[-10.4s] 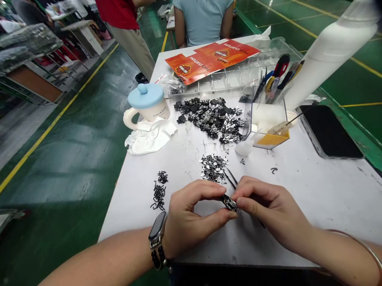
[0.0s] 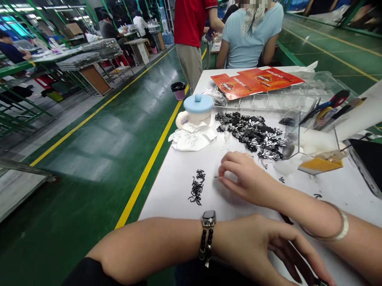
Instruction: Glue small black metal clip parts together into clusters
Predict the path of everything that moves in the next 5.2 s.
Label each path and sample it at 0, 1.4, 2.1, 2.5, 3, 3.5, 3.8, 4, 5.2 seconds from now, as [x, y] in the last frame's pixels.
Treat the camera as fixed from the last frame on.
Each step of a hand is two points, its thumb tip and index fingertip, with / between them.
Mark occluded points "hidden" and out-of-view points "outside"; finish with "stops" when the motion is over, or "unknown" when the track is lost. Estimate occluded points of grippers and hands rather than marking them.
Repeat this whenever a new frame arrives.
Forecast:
black and silver metal clip cluster: [320, 282] [295, 214] [301, 223] [307, 237] [313, 246] [311, 245] [310, 248] [311, 250] [311, 244]
left hand: outside [298, 217]/[297, 204] [301, 230]/[299, 211] [308, 247]/[309, 231] [314, 257]/[308, 239] [308, 261]/[306, 242] [312, 257]/[300, 239] [312, 256]/[297, 238] [308, 259]/[310, 235]
right hand: [223, 177]/[222, 178] [315, 213]/[307, 213] [315, 219]/[317, 222] [307, 240]/[295, 236] [317, 249]/[301, 240] [319, 253]/[302, 242] [320, 250]/[314, 242] [320, 250]/[314, 245] [314, 244]/[322, 240]

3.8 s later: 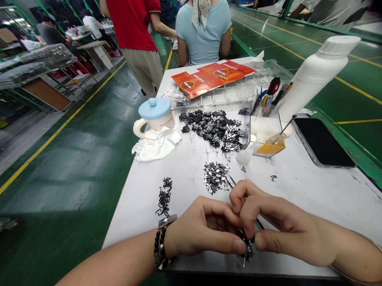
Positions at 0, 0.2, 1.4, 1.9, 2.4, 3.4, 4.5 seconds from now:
black and silver metal clip cluster: [248, 246] [249, 248] [249, 242] [244, 230] [239, 226] [232, 211] [225, 200]
left hand: [247, 256]/[244, 237] [248, 255]/[242, 236] [246, 259]/[248, 233] [242, 243]/[246, 216] [233, 223]/[242, 212] [228, 212]/[233, 198] [222, 200]/[227, 189]
right hand: [254, 247]/[251, 239] [255, 247]/[252, 242] [251, 241]/[256, 236] [251, 224]/[255, 223] [274, 219]/[270, 207] [271, 178]/[273, 181] [248, 202]/[245, 193]

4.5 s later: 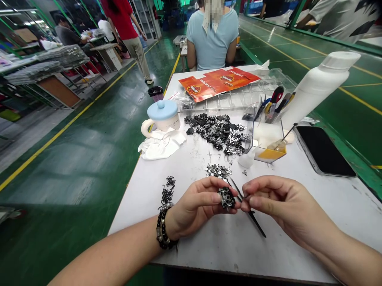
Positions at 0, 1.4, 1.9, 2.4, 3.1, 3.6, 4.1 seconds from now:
black and silver metal clip cluster: [226, 198] [229, 193] [229, 194] [229, 193] [229, 196] [238, 206] [238, 211]
left hand: [223, 198]/[229, 188] [226, 192]/[227, 185] [228, 193]/[229, 186] [228, 193]/[230, 186] [225, 192]/[229, 183] [232, 201]/[237, 187] [230, 221]/[251, 204]
right hand: [248, 200]/[245, 193] [235, 198]/[233, 196] [239, 197]/[236, 200] [242, 200]/[234, 196] [245, 203]/[243, 175] [243, 212]/[238, 194] [241, 210]/[235, 206]

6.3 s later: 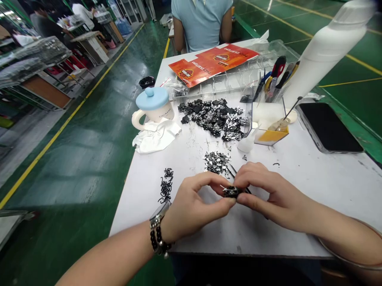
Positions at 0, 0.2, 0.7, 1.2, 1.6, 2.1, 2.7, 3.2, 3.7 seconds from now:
small white glue squeeze bottle: [246, 144] [246, 144] [246, 144] [246, 144] [246, 144] [260, 148] [277, 171] [279, 171] [285, 176]
left hand: [234, 200]/[233, 190] [237, 203]/[232, 191] [230, 193]/[225, 187] [232, 194]/[223, 187] [229, 195]/[223, 189] [229, 194]/[223, 192] [232, 198]/[226, 195] stops
right hand: [237, 197]/[237, 198] [236, 193]/[244, 202] [233, 193]/[235, 192] [229, 204]/[225, 182] [244, 154]/[252, 141] [259, 141]/[270, 144] [268, 170]/[272, 172] [265, 174]/[273, 178] [278, 175]/[278, 175]

